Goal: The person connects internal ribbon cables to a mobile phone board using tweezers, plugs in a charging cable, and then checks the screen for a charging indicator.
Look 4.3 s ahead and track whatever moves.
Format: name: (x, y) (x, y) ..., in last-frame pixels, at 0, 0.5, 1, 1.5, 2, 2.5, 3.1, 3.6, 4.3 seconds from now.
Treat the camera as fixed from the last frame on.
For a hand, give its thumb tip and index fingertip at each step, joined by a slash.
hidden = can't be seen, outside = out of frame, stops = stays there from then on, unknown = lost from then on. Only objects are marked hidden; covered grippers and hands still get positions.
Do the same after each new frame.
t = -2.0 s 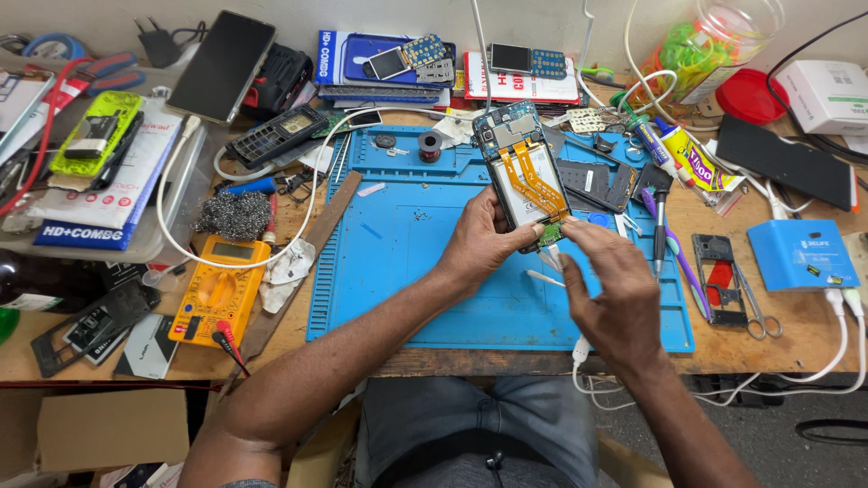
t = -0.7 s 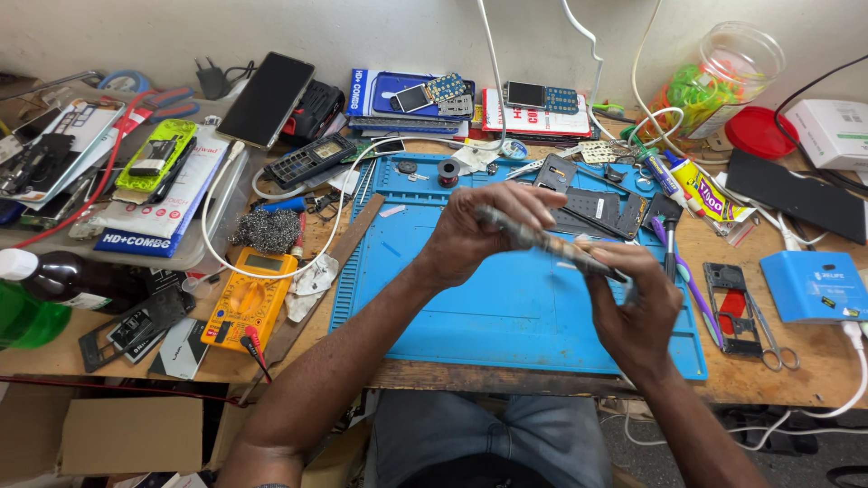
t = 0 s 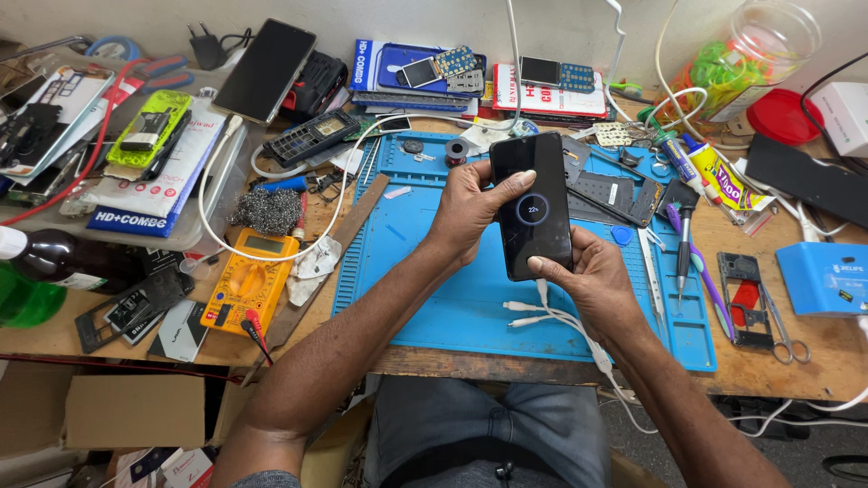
black smartphone with open back: (530, 206) (545, 203) (592, 192) (540, 263) (504, 271) (504, 275) stops
white multi-head charging cable: (597, 352) (598, 364) (664, 337) (652, 248) (645, 379) (637, 374) (635, 370) (635, 368) (630, 334)
left hand: (529, 179)/(531, 176) (536, 186)/(537, 178) (526, 178)/(543, 135) (518, 239)/(520, 228) (484, 249)/(484, 241) (478, 255)/(472, 242) (515, 325)/(532, 267) (529, 335)/(543, 274) (538, 329)/(546, 281)
right hand: (532, 264)/(533, 237) (550, 261)/(556, 238) (644, 228)/(648, 207) (588, 303)/(587, 263) (566, 309)/(571, 273) (571, 294)/(565, 283) (574, 296)/(561, 281) (587, 301)/(559, 278) (638, 269)/(617, 239)

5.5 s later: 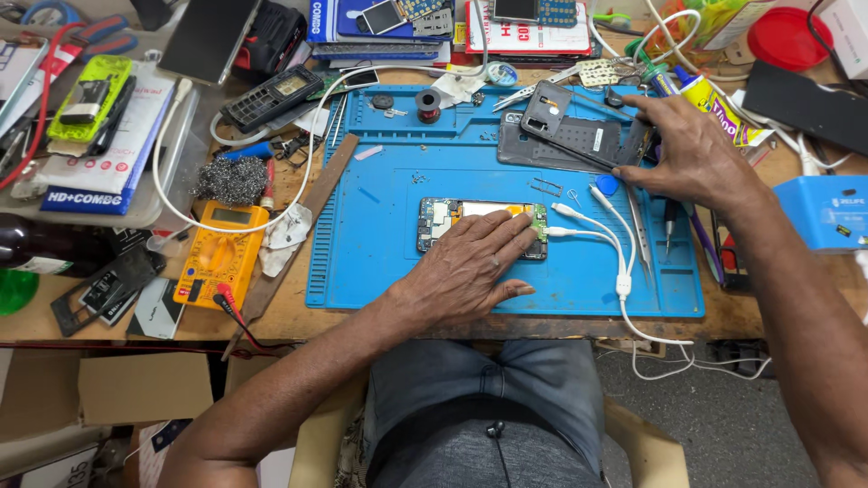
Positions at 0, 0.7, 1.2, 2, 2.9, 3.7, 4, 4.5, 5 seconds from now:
black smartphone with open back: (481, 228) (483, 231) (482, 233) (482, 231) (480, 234) (476, 232) (477, 232) (476, 246) (492, 216)
white multi-head charging cable: (623, 282) (623, 282) (623, 282) (625, 299) (647, 297) (637, 339) stops
black plastic phone midframe: (583, 129) (482, 226) (481, 233) (483, 231) (480, 234) (476, 232) (477, 232) (476, 246) (492, 216)
left hand: (531, 292)/(532, 234) (441, 258)/(425, 182) (436, 270)/(431, 196) (514, 278)/(544, 232) (506, 265)/(531, 208) (426, 257)/(430, 198) (433, 267)/(442, 196) (427, 231)/(434, 226) (426, 213)/(435, 205)
right hand: (620, 181)/(628, 101) (545, 259)/(523, 183) (537, 272)/(521, 198) (569, 247)/(560, 232) (603, 243)/(603, 209) (532, 268)/(531, 207) (533, 257)/(534, 194) (547, 240)/(538, 221) (563, 223)/(560, 207)

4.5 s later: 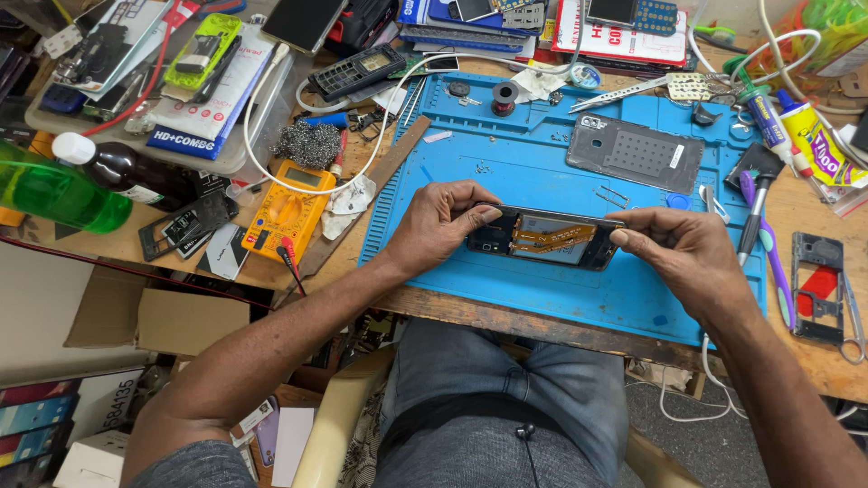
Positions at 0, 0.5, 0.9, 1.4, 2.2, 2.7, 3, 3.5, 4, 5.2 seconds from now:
black smartphone with open back: (542, 237) (568, 208) (588, 210) (580, 195) (567, 234) (580, 234) (596, 189) (579, 196) (572, 191) (560, 189)
white multi-head charging cable: (707, 339) (707, 339) (707, 339) (707, 339) (707, 339) (707, 339) (707, 339) (707, 339) (707, 339) (642, 286)
black plastic phone midframe: (542, 237) (568, 208) (588, 210) (580, 195) (567, 234) (580, 234) (596, 189) (579, 196) (578, 191) hidden
left hand: (498, 214)/(504, 211) (500, 196)/(509, 190) (600, 172)/(605, 161) (515, 151)/(528, 146) (541, 218)/(541, 211) (542, 210)/(549, 199) (530, 200)/(545, 194) (534, 201)/(552, 200) (561, 184)/(569, 160) (559, 194)/(549, 167)
right hand: (617, 243)/(611, 223) (642, 226)/(640, 210) (639, 204)/(644, 172) (615, 211)/(618, 184) (600, 238)/(598, 219) (637, 231)/(633, 217) (642, 209)/(636, 183) (612, 218)/(603, 195) (585, 225)/(603, 179) (630, 263)/(629, 244)

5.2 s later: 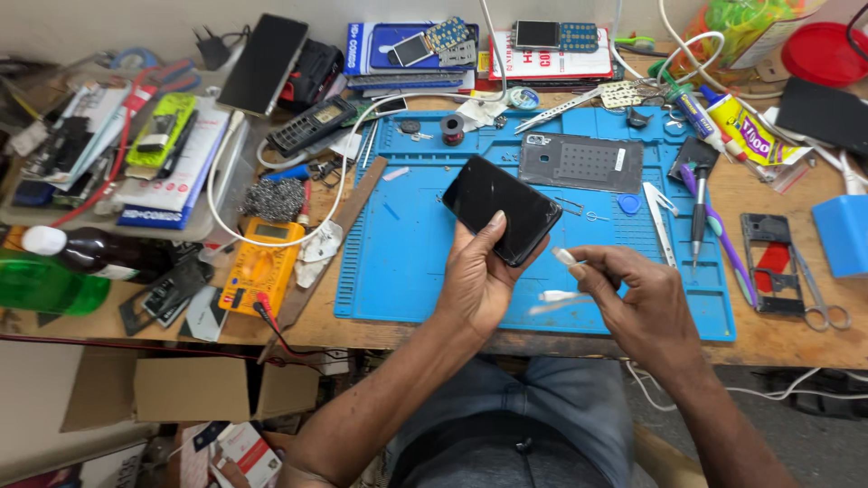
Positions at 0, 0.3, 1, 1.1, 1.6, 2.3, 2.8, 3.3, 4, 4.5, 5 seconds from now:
black smartphone with open back: (502, 210) (500, 212) (497, 201) (497, 201) (538, 193) (535, 166) (532, 165) (522, 162) (479, 175) (481, 181) (494, 178)
white multi-head charging cable: (576, 291) (574, 293) (570, 295) (571, 295) (555, 381) (553, 331) (551, 325) (532, 317) (490, 324) (490, 336) (503, 344)
left hand: (501, 215)/(491, 191) (498, 218)/(493, 194) (514, 228)/(459, 183) (516, 229)/(463, 184) (535, 218)/(525, 162) (526, 194)/(523, 163) (529, 205)/(528, 167) (505, 175)/(513, 157) (448, 161)/(508, 145) (453, 164)/(511, 157) (473, 172)/(523, 182)
right hand: (576, 270)/(573, 251) (567, 265)/(561, 243) (565, 271)/(563, 252) (560, 270)/(561, 253) (566, 215)/(561, 191) (559, 191)/(555, 167) (558, 191)/(555, 166) (544, 199)/(543, 162) (510, 251)/(500, 220) (497, 239)/(492, 219) (497, 229)/(485, 199)

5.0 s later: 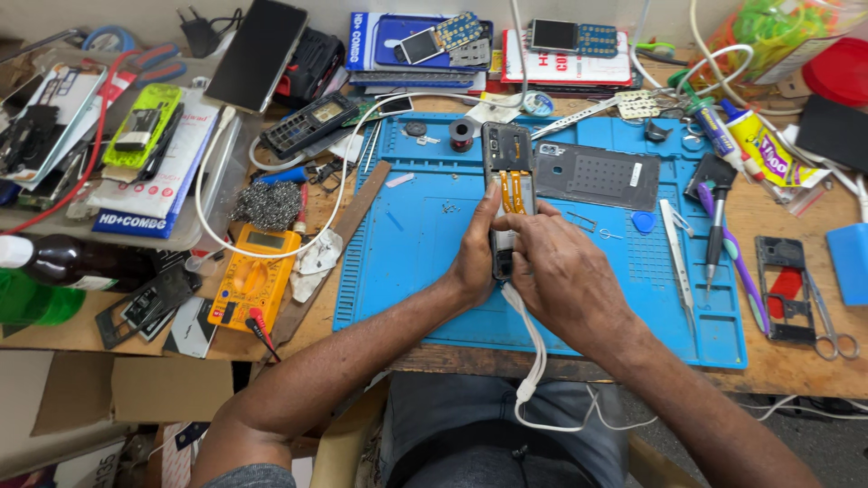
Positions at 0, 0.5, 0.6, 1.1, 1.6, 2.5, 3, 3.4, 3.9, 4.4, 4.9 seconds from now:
black smartphone with open back: (510, 198) (507, 203) (508, 203) (506, 198) (548, 205) (572, 232) (546, 195) (548, 207) (547, 214) (574, 190) (676, 105)
white multi-head charging cable: (526, 389) (524, 390) (522, 389) (522, 392) (535, 404) (548, 431) (602, 382) (595, 398) (583, 402) (612, 373) (582, 315)
left hand: (486, 189)/(537, 199) (487, 190)/(529, 201) (486, 188)/(530, 200) (469, 184)/(530, 221) (531, 214)/(536, 189) (543, 223)/(552, 223) (532, 168)/(541, 161) (530, 175)/(539, 171) (527, 171)/(534, 175) (556, 217)/(565, 214) (444, 114)/(445, 115)
right hand: (514, 255)/(503, 223) (514, 257)/(513, 214) (513, 260)/(515, 220) (532, 262)/(542, 220) (570, 259)/(570, 217) (582, 275)/(581, 243) (568, 238)/(565, 206) (567, 184)/(560, 175) (567, 186)/(555, 186) (590, 175)/(578, 172) (669, 138)/(660, 122)

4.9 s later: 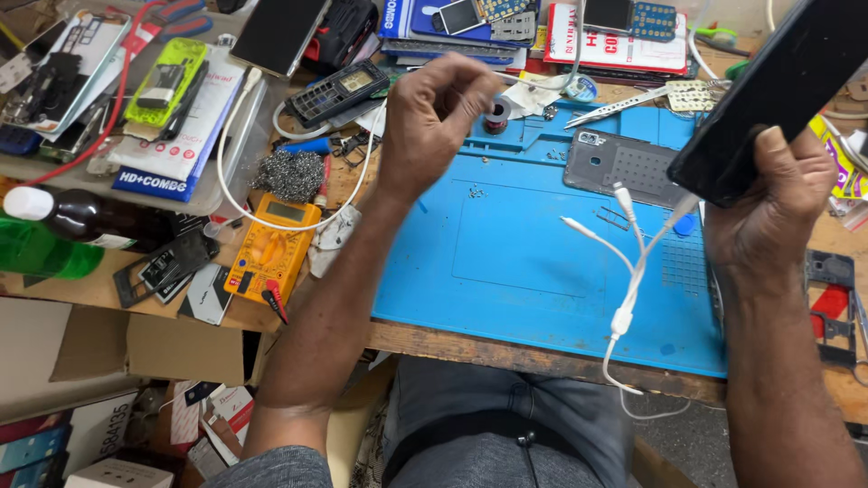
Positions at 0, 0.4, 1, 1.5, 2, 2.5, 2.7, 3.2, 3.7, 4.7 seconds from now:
black smartphone with open back: (773, 98) (671, 119) (636, 134) (619, 166) (565, 223) (560, 244) (562, 250) (579, 246) (581, 243) (598, 218)
white multi-head charging cable: (621, 320) (608, 335) (610, 339) (617, 363) (554, 416) (560, 435) (567, 440) (571, 428) (578, 422) (592, 380)
left hand: (498, 85)/(498, 86) (578, 174)/(588, 150) (593, 200)/(592, 186) (585, 216)/(587, 191) (550, 178)/(559, 150) (552, 201)/(563, 172) (554, 215)/(562, 178) (572, 205)/(583, 167) (570, 188)/(580, 163) (573, 252)/(571, 242)
right hand: (756, 135)/(749, 116) (672, 171)/(682, 175) (628, 190)/(627, 160) (648, 172)/(637, 147) (676, 174)/(670, 165) (647, 200)/(649, 185) (647, 196)/(670, 133) (626, 191)/(613, 168) (625, 183)/(611, 164) (651, 162)/(627, 175)

